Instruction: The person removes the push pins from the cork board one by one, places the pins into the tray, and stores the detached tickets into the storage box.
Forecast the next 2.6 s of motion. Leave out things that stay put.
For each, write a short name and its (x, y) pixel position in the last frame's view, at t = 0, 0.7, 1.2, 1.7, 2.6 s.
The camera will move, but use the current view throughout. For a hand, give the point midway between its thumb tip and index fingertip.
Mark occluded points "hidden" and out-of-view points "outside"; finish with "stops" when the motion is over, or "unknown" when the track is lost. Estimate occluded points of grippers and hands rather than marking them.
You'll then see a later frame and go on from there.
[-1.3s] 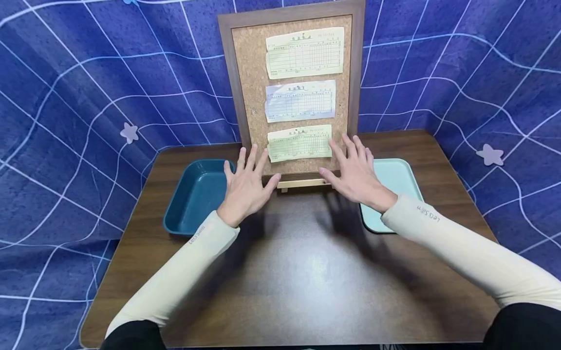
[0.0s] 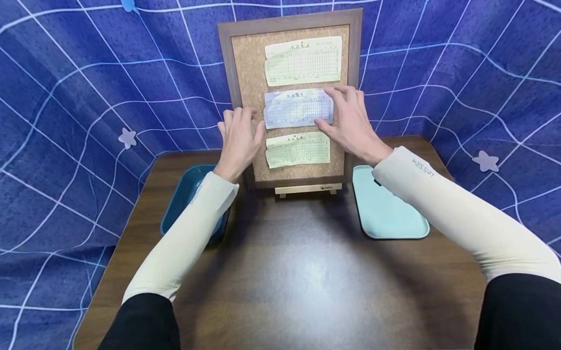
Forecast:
left hand: (254, 116) (254, 80) (257, 69) (264, 57) (266, 52)
right hand: (314, 104) (311, 65) (304, 51) (301, 45) (298, 42)

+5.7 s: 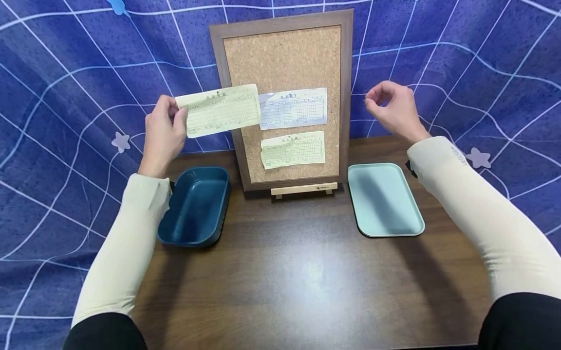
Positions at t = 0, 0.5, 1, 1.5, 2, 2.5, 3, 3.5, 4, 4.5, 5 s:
pale green paper ticket: (220, 111) (204, 136) (194, 169) (193, 185) (190, 194) (204, 196) stops
left hand: (176, 108) (157, 137) (148, 169) (154, 189) (151, 194) (170, 208) (188, 219) (188, 208) (203, 183) (221, 156) (246, 124)
right hand: (363, 100) (374, 127) (378, 143) (376, 159) (371, 175) (368, 184) (366, 187) (365, 180) (351, 149) (332, 130) (303, 104)

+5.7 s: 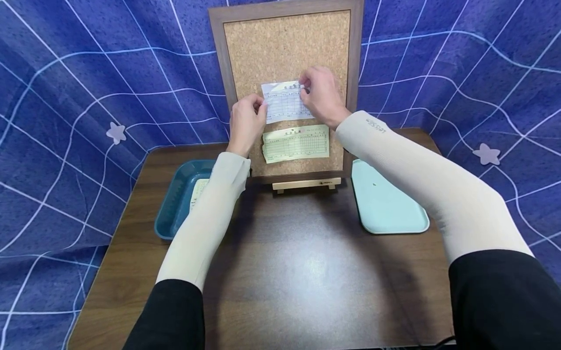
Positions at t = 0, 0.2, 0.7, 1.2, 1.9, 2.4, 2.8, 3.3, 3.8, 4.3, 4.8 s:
pale blue paper ticket: (296, 101) (296, 101) (296, 102) (291, 102) (255, 103) (225, 116) (205, 136) (193, 163) (190, 186) (202, 203) (201, 210)
left hand: (259, 104) (259, 104) (257, 105) (250, 105) (213, 107) (182, 123) (161, 143) (152, 168) (155, 194) (173, 212) (188, 202)
right hand: (296, 87) (295, 87) (296, 88) (302, 94) (328, 98) (346, 106) (358, 112) (364, 135) (367, 160) (371, 178) (370, 178)

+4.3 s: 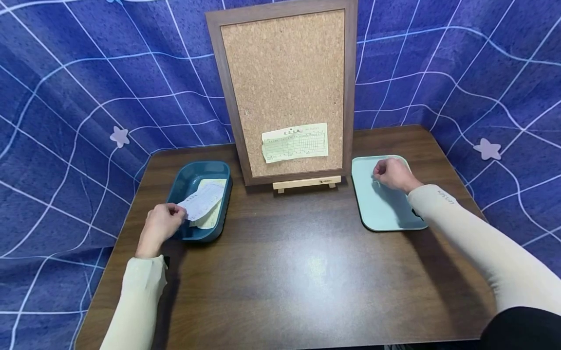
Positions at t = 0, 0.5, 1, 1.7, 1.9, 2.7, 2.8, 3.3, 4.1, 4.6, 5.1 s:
pale green paper ticket: (295, 142) (295, 142) (295, 142) (295, 142) (295, 142) (293, 144) (293, 144) (292, 143) (289, 144) (264, 150) (223, 165)
left hand: (175, 212) (189, 203) (211, 177) (242, 153) (249, 146) (262, 141) (261, 142) (261, 136) (255, 137) (227, 143) (185, 162)
right hand: (370, 176) (370, 176) (360, 148) (324, 133) (315, 132) (295, 131) (295, 130) (294, 131) (300, 136) (330, 134) (360, 148)

